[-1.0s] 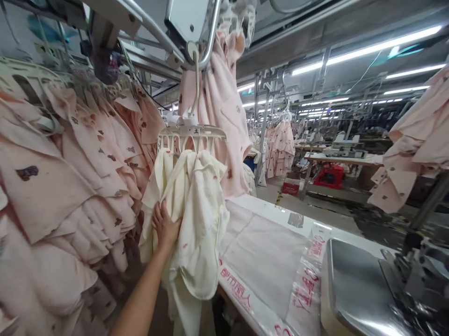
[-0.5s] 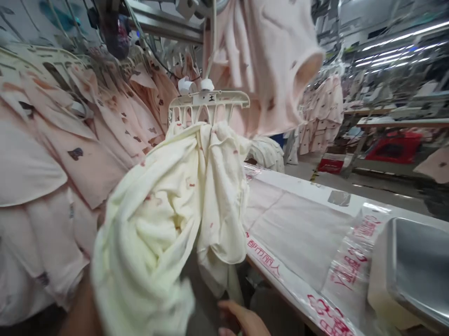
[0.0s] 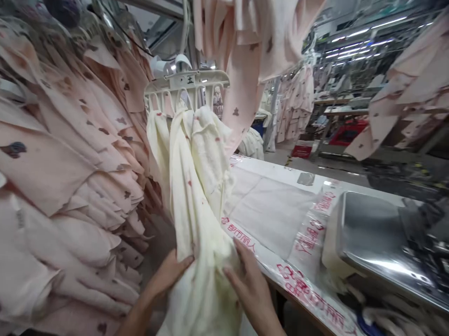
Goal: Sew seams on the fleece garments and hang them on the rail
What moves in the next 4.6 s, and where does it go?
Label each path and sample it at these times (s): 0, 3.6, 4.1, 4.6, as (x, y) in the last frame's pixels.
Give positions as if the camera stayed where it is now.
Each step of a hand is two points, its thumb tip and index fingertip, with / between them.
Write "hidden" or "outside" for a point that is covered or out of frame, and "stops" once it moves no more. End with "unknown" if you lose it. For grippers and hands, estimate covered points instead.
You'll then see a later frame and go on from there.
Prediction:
cream fleece garment: (196, 224) (221, 223) (194, 227) (229, 229)
left hand: (188, 249)/(188, 245) (137, 250)/(145, 233) unknown
right hand: (227, 269)/(234, 240) (292, 187)/(318, 161) (198, 217)/(198, 208) (346, 269)/(312, 243)

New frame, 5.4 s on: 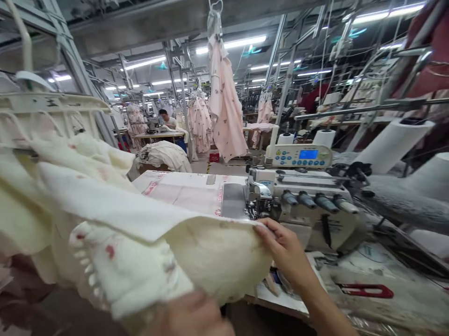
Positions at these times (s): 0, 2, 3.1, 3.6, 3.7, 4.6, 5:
cream fleece garment: (144, 243) (183, 263) (149, 306) (151, 248) (148, 226) (174, 210) (184, 215)
right hand: (254, 224)/(251, 231) (283, 236)/(277, 234) (257, 213)/(244, 193) (214, 263)/(214, 257) (242, 246)/(235, 250) (263, 230)/(263, 233) (264, 245)/(254, 238)

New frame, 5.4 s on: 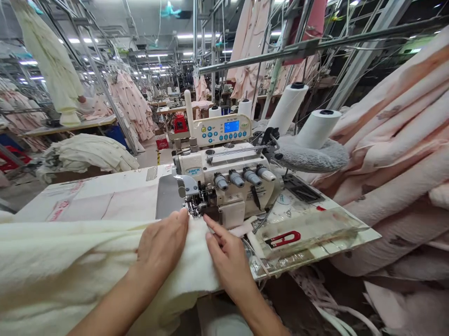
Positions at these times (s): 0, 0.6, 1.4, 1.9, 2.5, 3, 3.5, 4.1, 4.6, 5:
cream fleece garment: (84, 266) (90, 262) (75, 273) (79, 258) (87, 262) (63, 288) (71, 284) (86, 270) (89, 267) (88, 262)
left hand: (180, 222)/(182, 223) (182, 220)/(181, 219) (182, 216)/(177, 228) (179, 210)/(176, 220) (192, 267)/(202, 253) (190, 289)/(201, 280) (195, 306)/(205, 295) (175, 276)/(198, 253) (167, 265)/(195, 234) (168, 241)/(189, 219)
right hand: (208, 233)/(202, 216) (210, 252)/(192, 233) (212, 240)/(198, 222) (209, 230)/(205, 223) (205, 256)/(208, 237) (202, 290)/(198, 299) (215, 296)/(205, 282) (227, 274)/(214, 271) (218, 253)/(209, 251) (211, 229)/(205, 230)

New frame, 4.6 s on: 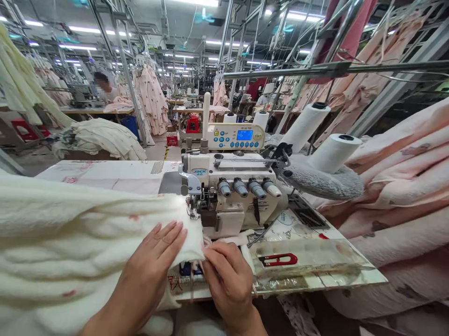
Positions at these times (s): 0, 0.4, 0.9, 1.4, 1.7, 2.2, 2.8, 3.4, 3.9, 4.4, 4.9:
cream fleece garment: (84, 243) (87, 238) (47, 234) (15, 253) (6, 264) outside outside (42, 272) outside (20, 224) (75, 220)
left hand: (156, 258)/(190, 233) (162, 234)/(186, 217) (173, 201)/(181, 196) (154, 210)/(161, 195) (166, 276)/(173, 273) (155, 249)/(158, 262) (62, 314)/(91, 283) outside unknown
right hand: (209, 257)/(200, 252) (206, 232)/(200, 231) (208, 252)/(203, 243) (189, 277)/(184, 266) (176, 254)/(173, 265) (171, 270)/(171, 271) (126, 285)/(123, 266) (128, 249)/(133, 231) outside unknown

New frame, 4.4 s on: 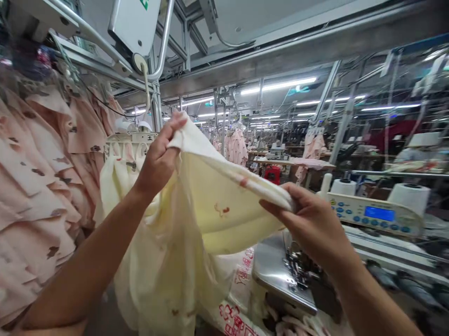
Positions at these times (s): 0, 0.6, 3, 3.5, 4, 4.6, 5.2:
cream fleece garment: (186, 219) (200, 231) (271, 151) stops
pink fleece garment with bear print: hidden hidden hidden (57, 267) (119, 246) (166, 258) (190, 238)
left hand: (180, 143)/(188, 119) (213, 130)/(221, 126) unknown
right hand: (261, 203)/(264, 204) (309, 208)/(315, 228) unknown

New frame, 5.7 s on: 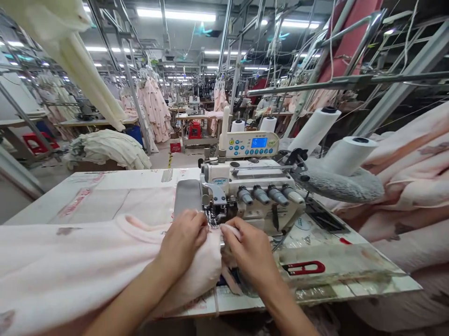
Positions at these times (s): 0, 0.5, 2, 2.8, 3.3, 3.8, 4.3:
pink fleece garment with bear print: (95, 271) (110, 256) (99, 268) (130, 254) (117, 249) (107, 268) (107, 291)
left hand: (206, 226)/(206, 230) (206, 243)/(210, 248) (202, 222)/(203, 224) (204, 223)/(198, 230) (203, 219)/(199, 225) (198, 238)/(204, 227) (208, 307)/(221, 299)
right hand: (225, 225)/(224, 234) (231, 246)/(227, 242) (234, 242)/(237, 229) (222, 249)/(219, 262) (222, 244)/(224, 263) (213, 274)/(211, 270) (220, 299)/(215, 311)

